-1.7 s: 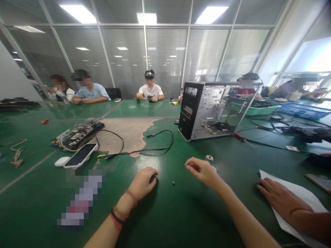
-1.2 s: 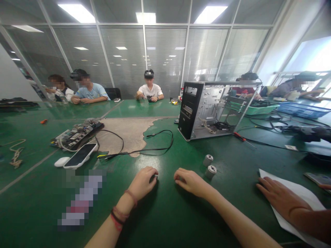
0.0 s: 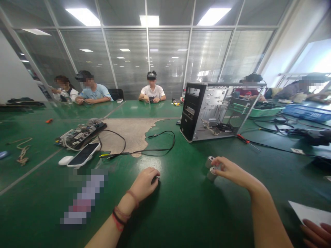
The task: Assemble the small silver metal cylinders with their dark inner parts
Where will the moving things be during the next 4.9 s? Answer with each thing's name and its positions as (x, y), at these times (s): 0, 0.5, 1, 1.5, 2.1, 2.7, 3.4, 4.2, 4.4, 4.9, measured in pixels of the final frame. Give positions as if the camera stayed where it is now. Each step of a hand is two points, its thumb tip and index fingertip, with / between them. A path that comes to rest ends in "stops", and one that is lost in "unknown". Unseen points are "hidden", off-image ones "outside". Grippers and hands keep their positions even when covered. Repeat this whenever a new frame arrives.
silver metal cylinder: (212, 174) (218, 172) (226, 172) stops
silver metal cylinder: (209, 162) (209, 162) (209, 162) (209, 162) (186, 168) (169, 183) (170, 182) (173, 180) (173, 179) (177, 178)
left hand: (157, 179)/(161, 178) (157, 179)/(160, 178) (156, 178)/(159, 178) (155, 177)/(158, 178) (157, 179)/(160, 178) (165, 193)/(170, 184) (166, 189)/(168, 185) (162, 184)/(165, 182) stops
right hand: (213, 171)/(212, 167) (220, 172)/(217, 168) (225, 166)/(228, 165) (209, 162)/(209, 157) (189, 170)/(183, 161) (172, 190)/(169, 176) (172, 188)/(169, 179) (176, 173)/(176, 171) (177, 172)/(175, 172) (177, 170)/(172, 175)

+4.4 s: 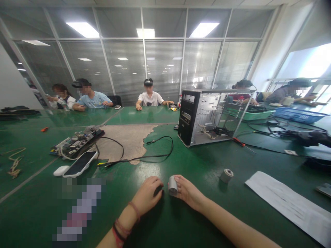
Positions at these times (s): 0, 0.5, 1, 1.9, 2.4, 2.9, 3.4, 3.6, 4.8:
silver metal cylinder: (173, 185) (177, 185) (176, 185) (173, 183) (174, 182) (171, 187) (171, 188) (170, 190) (167, 191)
left hand: (162, 191)/(165, 189) (161, 191)/(165, 189) (161, 191)/(164, 189) (160, 191)/(163, 189) (160, 191)/(164, 189) (161, 191)/(165, 190) (164, 191)/(168, 189) (166, 190)/(169, 187) (170, 200)/(170, 186)
right hand: (176, 178)/(175, 179) (176, 176)/(172, 182) (175, 176)/(171, 183) (175, 178)/(169, 181) (176, 176)/(170, 181) (175, 180)/(173, 178) (172, 186)/(174, 177) (171, 190)/(173, 179) (172, 190)/(168, 183)

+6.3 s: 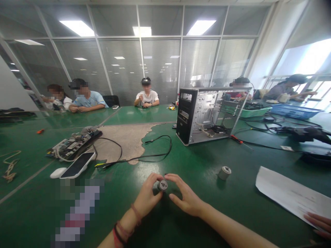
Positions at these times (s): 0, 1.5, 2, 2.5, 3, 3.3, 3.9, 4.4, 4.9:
small dark inner part: hidden hidden hidden (163, 185) (166, 180) (173, 176) (172, 188) hidden hidden
left hand: (162, 191)/(166, 182) (165, 195)/(167, 185) (164, 196)/(168, 186) (156, 192)/(163, 184) (154, 189)/(162, 183) stops
right hand: (172, 197)/(166, 179) (173, 190)/(168, 176) (169, 192)/(164, 182) (168, 188)/(163, 186) (171, 183)/(166, 181) (177, 179)/(173, 178) (175, 195)/(170, 186) (166, 199)/(162, 182) (167, 192)/(165, 181)

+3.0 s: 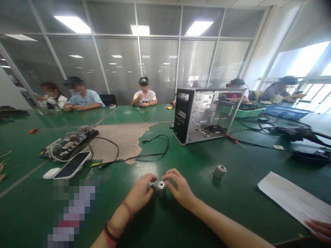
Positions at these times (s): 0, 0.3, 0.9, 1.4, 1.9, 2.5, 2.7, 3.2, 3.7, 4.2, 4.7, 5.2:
silver metal cylinder: (161, 189) (161, 189) (161, 189) (162, 188) (164, 185) (200, 158) (201, 161) (204, 160) stops
small dark inner part: (162, 179) (169, 175) (169, 187) hidden hidden (168, 189) (168, 189) (168, 189) (168, 189) (168, 189) (168, 188) (205, 150)
right hand: (168, 182)/(163, 180) (173, 178)/(170, 177) (171, 194)/(166, 185) (163, 198)/(159, 181) (163, 191)/(162, 180) (198, 159)/(199, 155) (199, 160)/(200, 158) (203, 160)/(206, 152) (177, 181)/(175, 175) (174, 188)/(172, 186) (171, 190)/(169, 189) (205, 153)/(204, 151)

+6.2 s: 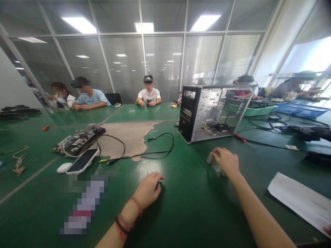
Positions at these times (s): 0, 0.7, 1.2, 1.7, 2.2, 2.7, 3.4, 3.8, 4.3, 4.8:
silver metal cylinder: (224, 174) (224, 174) (225, 171) (199, 172) (169, 186) (167, 186) (165, 185) (165, 185) (165, 185) (167, 189)
right hand: (214, 153)/(214, 154) (219, 162)/(222, 157) (224, 171)/(227, 169) (200, 176)/(200, 171) (169, 194)/(165, 178) (169, 194)/(164, 178) (169, 192)/(164, 178) (170, 191)/(166, 179) (170, 191)/(165, 182) (169, 189)/(168, 178)

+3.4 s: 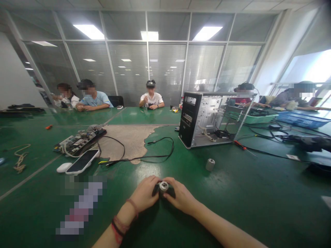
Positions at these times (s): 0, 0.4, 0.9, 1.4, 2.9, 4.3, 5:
silver metal cylinder: (163, 188) (163, 188) (164, 188) (165, 193) (170, 188) (168, 183) (166, 184)
left hand: (158, 192)/(163, 185) (157, 192)/(162, 186) (158, 191)/(163, 188) (156, 188)/(161, 185) (166, 194)/(168, 183) (167, 192)/(169, 180) (166, 191)/(171, 179)
right hand: (167, 196)/(163, 182) (168, 196)/(164, 183) (168, 196)/(164, 186) (167, 193)/(166, 182) (171, 182)/(165, 188) (172, 184)/(172, 175) (172, 192)/(167, 180)

